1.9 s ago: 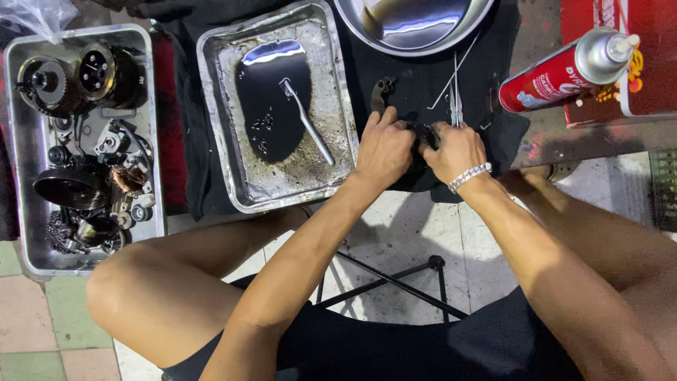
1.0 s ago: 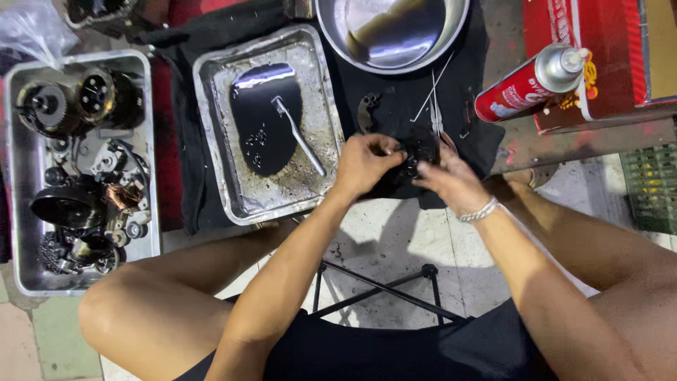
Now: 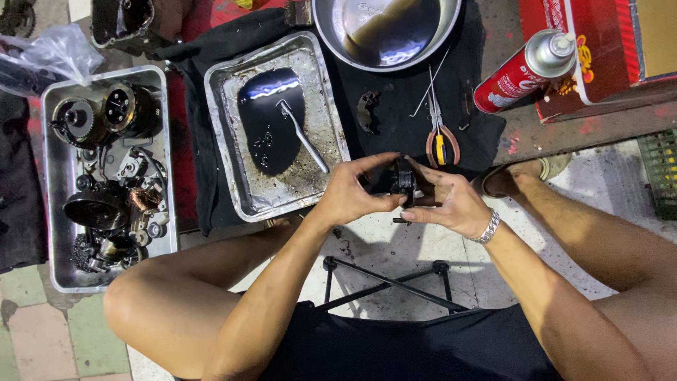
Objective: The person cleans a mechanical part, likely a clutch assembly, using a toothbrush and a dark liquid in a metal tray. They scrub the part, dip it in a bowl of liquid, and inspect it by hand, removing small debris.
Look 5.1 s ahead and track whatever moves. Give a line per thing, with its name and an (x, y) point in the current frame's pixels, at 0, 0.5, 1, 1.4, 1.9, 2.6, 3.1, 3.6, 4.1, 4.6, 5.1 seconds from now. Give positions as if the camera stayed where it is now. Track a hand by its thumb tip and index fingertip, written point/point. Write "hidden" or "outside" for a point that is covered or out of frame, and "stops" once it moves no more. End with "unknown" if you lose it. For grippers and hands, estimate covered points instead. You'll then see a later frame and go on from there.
round black clutch hub assembly: (404, 183) (404, 187) (404, 186) (409, 200) (414, 193) (411, 204) (409, 209) (423, 233) (413, 228) (409, 221) (405, 218)
left hand: (398, 204)/(396, 158) (403, 209)/(400, 158) (405, 204)/(393, 165) (389, 188)/(394, 162) (392, 188)/(391, 174) (381, 202)/(388, 193) (381, 222)/(386, 189) (363, 235)/(388, 203) (373, 220)/(387, 201) (373, 217)/(379, 206) (379, 210)/(380, 205)
right hand: (406, 219)/(404, 165) (414, 224)/(409, 165) (417, 220)/(410, 171) (429, 188)/(403, 193) (433, 154)/(390, 179) (416, 162)/(378, 197) (416, 166)/(377, 207) (413, 194)/(388, 258) (405, 184)/(376, 247) (407, 180)/(378, 228) (408, 176)/(381, 219)

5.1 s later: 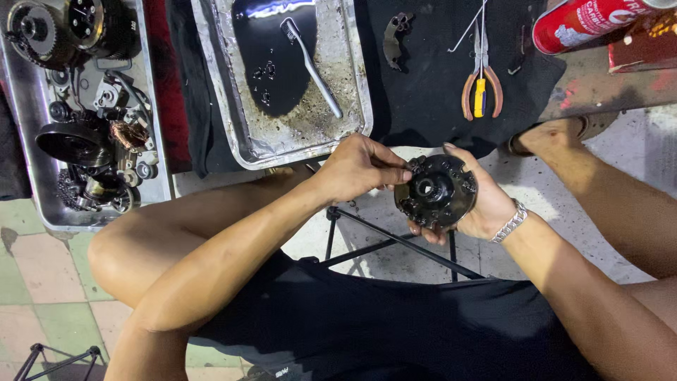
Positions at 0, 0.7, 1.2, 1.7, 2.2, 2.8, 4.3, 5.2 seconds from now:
round black clutch hub assembly: (436, 192) (431, 195) (425, 190) (427, 191) (426, 193) (427, 192) (426, 165) (421, 159)
left hand: (407, 178)/(407, 171) (400, 181)/(405, 161) (401, 175)/(398, 168) (404, 175)/(401, 166) (394, 178)/(396, 169) (410, 179)/(403, 169) (396, 162)/(395, 178) (406, 180)/(393, 156)
right hand: (451, 142)/(408, 189) (442, 146)/(406, 198) (442, 146)/(400, 184) (447, 147)/(402, 183) (444, 148)/(400, 190) (446, 148)/(404, 182) (469, 162)/(447, 123) (476, 132)/(406, 170)

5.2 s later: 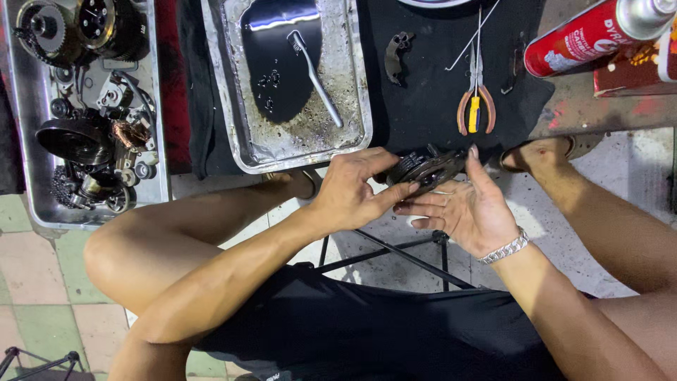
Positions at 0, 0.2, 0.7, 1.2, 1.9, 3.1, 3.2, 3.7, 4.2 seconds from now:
round black clutch hub assembly: (426, 171) (424, 168) (423, 180) (421, 183) (425, 189) (429, 190) (431, 188) (423, 201) (422, 205)
left hand: (412, 190)/(400, 167) (414, 188)/(402, 170) (424, 202)/(403, 185) (426, 210)/(408, 186) (429, 220)/(401, 204) (420, 228)/(412, 201) (424, 229)/(418, 209) (422, 242)/(401, 222) (422, 243)/(409, 222)
right hand: (479, 149)/(410, 182) (466, 156)/(439, 143) (450, 166)/(437, 157) (450, 167)/(435, 150) (441, 181)/(426, 149) (456, 161)/(422, 158) (458, 161)/(418, 159) (407, 247)/(421, 157) (411, 254)/(412, 177)

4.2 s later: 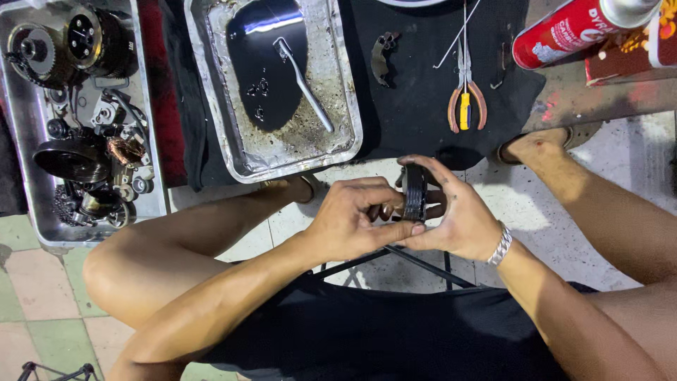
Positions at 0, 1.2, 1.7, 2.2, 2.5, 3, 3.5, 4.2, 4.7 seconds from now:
round black clutch hub assembly: (413, 194) (408, 223) (413, 207) (410, 218) (411, 261) (433, 282) (424, 262) (440, 204) (459, 166)
curved metal clutch shoe: hidden hidden hidden (378, 198) (379, 245) (379, 260) (387, 240) (318, 133) (423, 56)
left hand: (414, 234)/(401, 213) (390, 208)/(402, 181) (391, 193)/(390, 181) (383, 223)/(391, 180) (380, 273)/(395, 243) (368, 258)/(385, 217) (372, 245)/(390, 229) (331, 146)/(326, 130) (414, 62)/(409, 50)
right hand: (405, 245)/(401, 165) (416, 221)/(393, 216) (433, 196)/(386, 187) (410, 214)/(384, 225) (404, 265)/(391, 280) (424, 285)/(435, 308) (416, 263)/(414, 290) (440, 202)/(413, 180) (461, 155)/(431, 156)

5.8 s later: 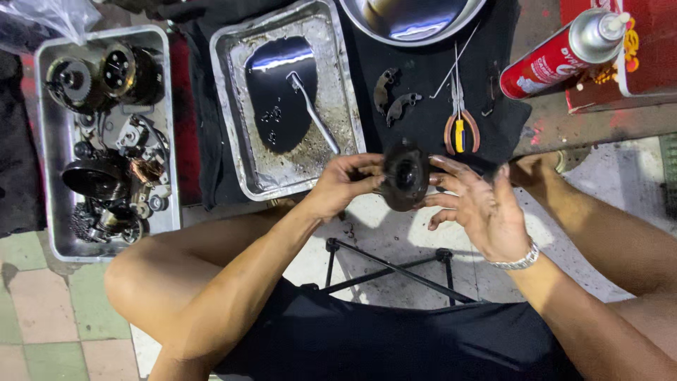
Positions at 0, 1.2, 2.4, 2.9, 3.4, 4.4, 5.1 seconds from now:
round black clutch hub assembly: (405, 177) (269, 93) (289, 76) stops
orange-handled pliers and yellow screwdriver: (459, 116) (459, 116) (459, 116) (459, 116) (459, 116) (475, 86) (484, 67)
left hand: (384, 184)/(390, 164) (260, 99)/(251, 89) (438, 172)/(472, 176) (470, 210)/(476, 194) (447, 188)/(466, 182) (499, 116)/(463, 98) (482, 91)/(472, 90)
right hand: (509, 164)/(431, 162) (448, 165)/(462, 143) (447, 174)/(445, 164) (501, 186)/(435, 189) (468, 186)/(453, 185) (468, 184)/(476, 177) (482, 187)/(493, 181)

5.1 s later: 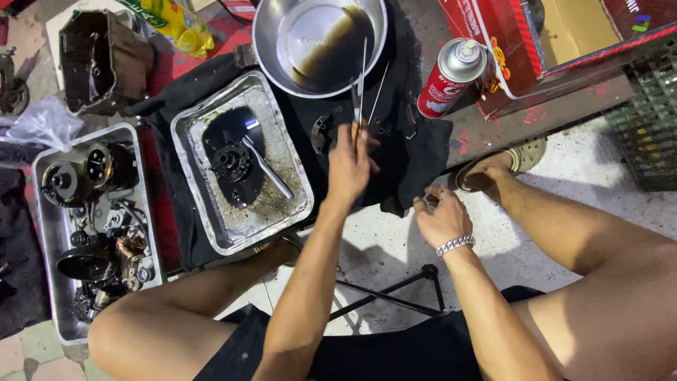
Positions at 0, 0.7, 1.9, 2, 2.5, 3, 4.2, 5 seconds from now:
orange-handled pliers and yellow screwdriver: (359, 116) (426, 60) (418, 90) stops
left hand: (366, 132)/(364, 133) (429, 53)/(411, 60) (383, 148)/(384, 142) (385, 148)/(385, 141) (392, 152)/(393, 143) (389, 155)/(389, 145) (357, 177)/(357, 173) (264, 227)/(270, 220)
right hand: (417, 201)/(430, 193) (418, 197)/(428, 186) (405, 200)/(410, 171) (405, 201)/(410, 171) (404, 201)/(409, 172) (401, 202)/(406, 172) (395, 211)/(397, 180) (365, 226)/(361, 200)

